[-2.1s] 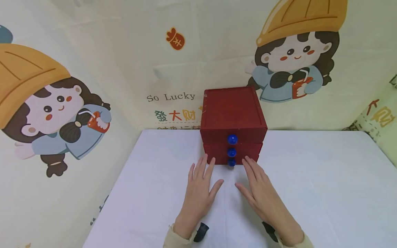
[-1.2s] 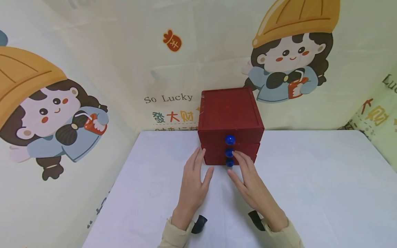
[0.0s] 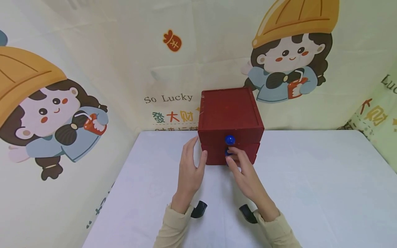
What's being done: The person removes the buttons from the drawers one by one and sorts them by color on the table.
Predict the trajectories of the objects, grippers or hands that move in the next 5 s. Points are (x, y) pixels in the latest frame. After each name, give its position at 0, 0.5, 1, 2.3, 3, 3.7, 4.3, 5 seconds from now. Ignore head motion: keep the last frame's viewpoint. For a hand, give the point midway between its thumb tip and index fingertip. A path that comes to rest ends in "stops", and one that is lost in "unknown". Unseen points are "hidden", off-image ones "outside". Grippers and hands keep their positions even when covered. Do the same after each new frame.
left hand: (202, 145) (200, 137) (200, 131) (201, 123) stops
right hand: (227, 155) (228, 151) (226, 150) (225, 145) (225, 142) (225, 143) (226, 146) (226, 149)

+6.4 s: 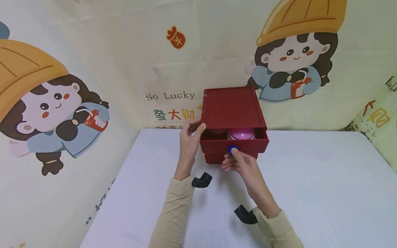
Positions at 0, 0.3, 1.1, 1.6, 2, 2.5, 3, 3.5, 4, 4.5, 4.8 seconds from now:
red drawer with blue knob: (234, 145) (234, 146) (235, 149) (235, 150) (235, 152) (235, 154) (236, 155) (236, 157) (236, 159) (237, 161) (237, 163)
right hand: (228, 155) (228, 156) (229, 160) (230, 162) (230, 164) (231, 167) (231, 169) (231, 171) (231, 174) (232, 176) (232, 178)

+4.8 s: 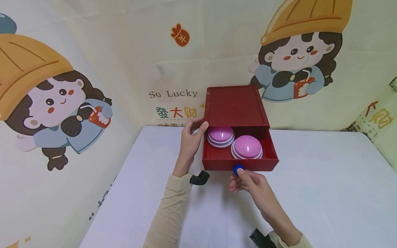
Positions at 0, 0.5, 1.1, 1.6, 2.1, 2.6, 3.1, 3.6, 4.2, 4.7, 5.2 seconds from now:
red drawer with blue knob: (239, 161) (240, 162) (240, 164) (240, 166) (241, 169) stops
right hand: (234, 176) (235, 178) (235, 180) (236, 183) (237, 185) (236, 185) (245, 184) (252, 182) (260, 178) (267, 172) (268, 164)

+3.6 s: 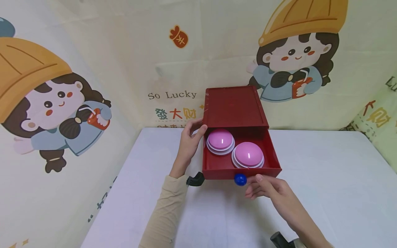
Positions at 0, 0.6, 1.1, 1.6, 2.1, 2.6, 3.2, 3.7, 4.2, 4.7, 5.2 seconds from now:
right hand: (252, 182) (260, 178) (267, 171) (268, 164) (264, 156) (255, 152) (248, 151) (246, 152) (243, 154) stops

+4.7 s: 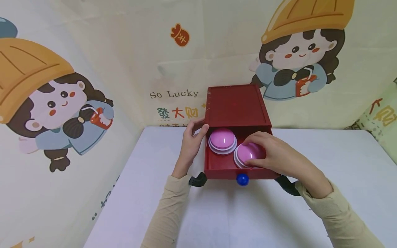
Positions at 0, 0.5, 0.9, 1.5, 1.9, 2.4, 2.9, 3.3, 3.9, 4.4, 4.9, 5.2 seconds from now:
pink push button with white base: (250, 155) (250, 155) (250, 154) (251, 150) (252, 148) (258, 144) (266, 140) (272, 137) (283, 135) (289, 136) (294, 137) (295, 138)
right hand: (246, 156) (246, 156) (246, 155) (247, 150) (246, 148) (254, 144) (263, 141) (269, 138) (281, 135) (287, 135) (293, 136) (295, 137)

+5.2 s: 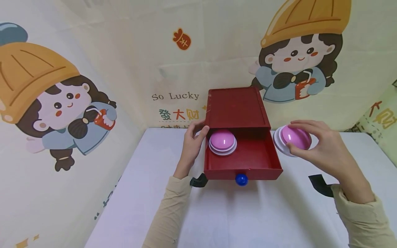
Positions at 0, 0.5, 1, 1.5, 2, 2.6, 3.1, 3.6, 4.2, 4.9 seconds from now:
pink push button with white base: (293, 140) (289, 141) (288, 143) (285, 145) (281, 148) (279, 150) (279, 153) stops
right hand: (292, 139) (288, 140) (285, 141) (282, 145) (278, 148) (276, 151) (276, 154) (273, 154) (275, 154) (276, 146)

